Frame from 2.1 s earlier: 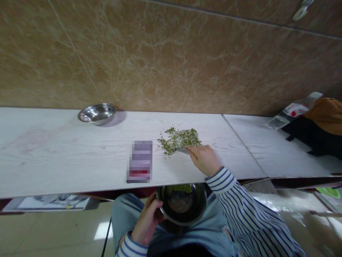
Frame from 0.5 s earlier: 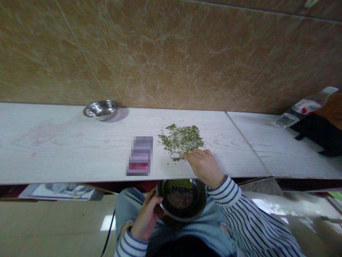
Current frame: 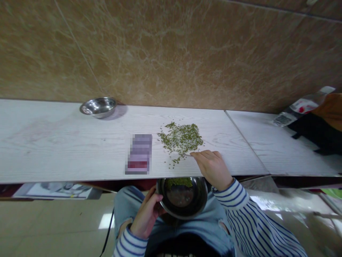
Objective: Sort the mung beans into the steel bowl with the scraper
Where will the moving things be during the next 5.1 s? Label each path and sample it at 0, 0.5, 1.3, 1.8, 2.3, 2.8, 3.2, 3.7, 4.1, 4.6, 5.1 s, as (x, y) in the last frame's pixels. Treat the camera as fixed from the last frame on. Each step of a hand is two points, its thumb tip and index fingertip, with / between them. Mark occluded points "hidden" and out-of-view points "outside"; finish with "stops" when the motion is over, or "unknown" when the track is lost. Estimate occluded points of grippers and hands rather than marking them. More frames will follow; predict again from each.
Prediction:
small metal scraper: (188, 155) (188, 160) (191, 163) (190, 161) (190, 164) (188, 164) (188, 161) (188, 167) (186, 164) (188, 162) (188, 161)
right hand: (196, 159)/(190, 155) (200, 165)/(193, 160) (203, 170)/(196, 164) (201, 166)/(194, 161) (202, 168)/(195, 164) (199, 169)/(193, 165) (199, 165)/(193, 161) (200, 172)/(192, 167) (197, 169)/(190, 163) (197, 167)/(192, 161) (198, 165)/(192, 160)

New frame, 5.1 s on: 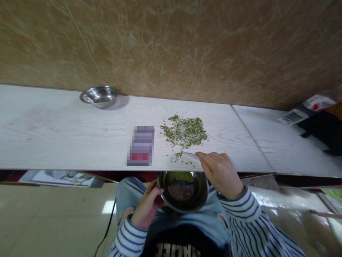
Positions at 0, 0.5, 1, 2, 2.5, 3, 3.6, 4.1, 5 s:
small metal scraper: (191, 155) (192, 153) (191, 152) (188, 157) (184, 157) (173, 154) (174, 166) (192, 158) (175, 171)
right hand: (201, 160)/(196, 154) (202, 158)/(196, 152) (201, 155)/(195, 150) (198, 161)/(192, 157) (193, 161)/(186, 156) (184, 157)/(178, 153) (187, 165)/(179, 164) (204, 162)/(197, 156) (187, 174)/(179, 169)

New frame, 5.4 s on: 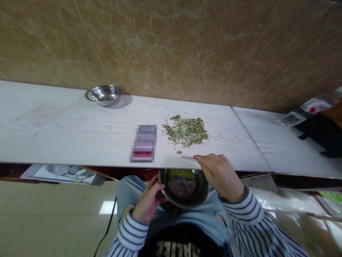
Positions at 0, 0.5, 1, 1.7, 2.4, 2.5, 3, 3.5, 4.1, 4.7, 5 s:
small metal scraper: (188, 158) (189, 153) (187, 150) (186, 151) (188, 158) (187, 156) (189, 154) (189, 155) (186, 155) (183, 153) (181, 153)
large steel bowl with mung beans: (183, 186) (182, 186) (181, 186) (176, 187) stops
left hand: (164, 185)/(165, 177) (162, 184)/(163, 177) (160, 184)/(161, 177) (155, 186)/(157, 177) stops
right hand: (200, 163)/(193, 158) (200, 157)/(195, 152) (198, 154)/(192, 149) (197, 155)/(191, 150) (199, 162)/(193, 156) (199, 161)/(192, 156) (200, 158)/(194, 153) (201, 161)/(194, 156) (197, 160)/(191, 155) (194, 159)/(188, 153) (193, 157)/(187, 152)

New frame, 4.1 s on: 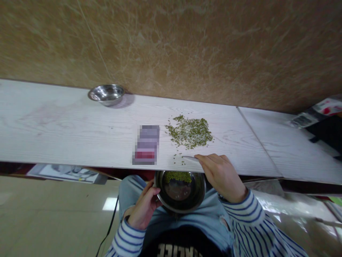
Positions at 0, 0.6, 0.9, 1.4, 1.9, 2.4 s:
small metal scraper: (189, 158) (186, 156) (184, 155) (193, 151) (183, 154) (179, 161)
left hand: (159, 189)/(160, 180) (159, 188)/(160, 180) (158, 188)/(159, 179) (158, 188)/(159, 180) (156, 188)/(158, 180) (152, 191)/(154, 179)
right hand: (201, 163)/(195, 157) (198, 162)/(191, 156) (197, 160)/(190, 154) (203, 157)/(197, 150) (195, 157)/(189, 152) (190, 161)/(183, 159)

